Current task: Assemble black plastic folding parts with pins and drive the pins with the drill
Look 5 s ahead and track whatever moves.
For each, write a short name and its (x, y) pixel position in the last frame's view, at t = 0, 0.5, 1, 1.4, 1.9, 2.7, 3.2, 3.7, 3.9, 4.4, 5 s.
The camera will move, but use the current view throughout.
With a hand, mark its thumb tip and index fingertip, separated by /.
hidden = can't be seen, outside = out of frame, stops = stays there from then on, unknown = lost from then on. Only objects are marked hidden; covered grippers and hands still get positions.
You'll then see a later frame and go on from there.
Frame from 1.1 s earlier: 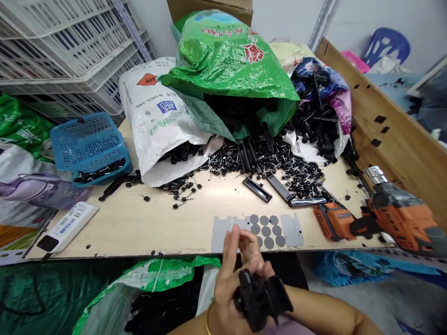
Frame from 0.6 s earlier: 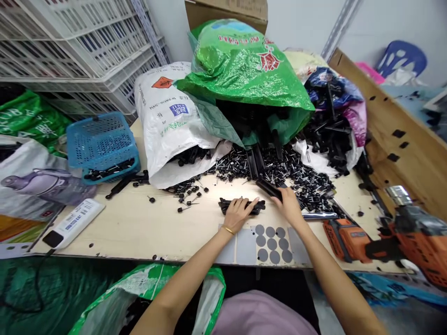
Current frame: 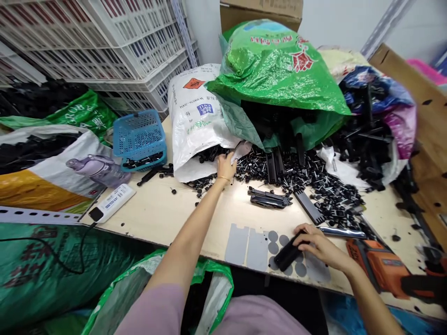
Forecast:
black plastic channel piece: (290, 252) (295, 247) (286, 241) (284, 241) (284, 241) (286, 241) (288, 234) (294, 247) (294, 248) (292, 250) (266, 233)
short black plastic arm: hidden (233, 182) (257, 240) (268, 235) (273, 234) hidden hidden hidden hidden hidden hidden
long black plastic arm: hidden hidden hidden hidden hidden hidden hidden hidden hidden (334, 154) (315, 243)
left hand: (238, 162)/(235, 156) (232, 189)/(232, 179) (262, 241)/(265, 238) (272, 238)/(273, 228) (275, 239)/(275, 228) (279, 235)/(282, 225) (279, 234)/(284, 223) (290, 258)/(300, 256) (289, 254)/(298, 255) (290, 258)/(298, 255) (274, 236)/(277, 227)
right hand: (298, 245)/(293, 245) (299, 239)/(309, 250) (284, 247)/(287, 240) (282, 247)/(282, 236) (283, 246)/(281, 233) (286, 248)/(283, 230) (285, 248)/(283, 228) (330, 152)/(334, 143) (318, 141)/(325, 133) (334, 162)/(337, 161) (307, 213)/(316, 217)

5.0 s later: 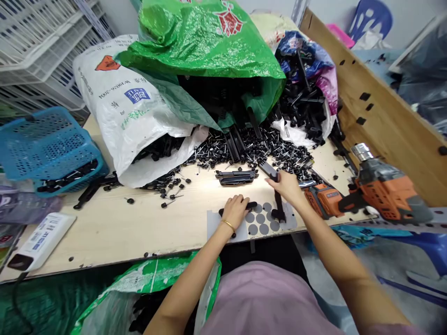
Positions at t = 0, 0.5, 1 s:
black plastic channel piece: (238, 208) (242, 204) (250, 214)
long black plastic arm: (279, 202) (269, 189) (265, 188)
left hand: (247, 209)/(248, 201) (246, 204)/(245, 201) (254, 219)/(252, 206)
right hand: (268, 179)/(276, 181) (262, 196)/(268, 200) (258, 189)/(255, 194)

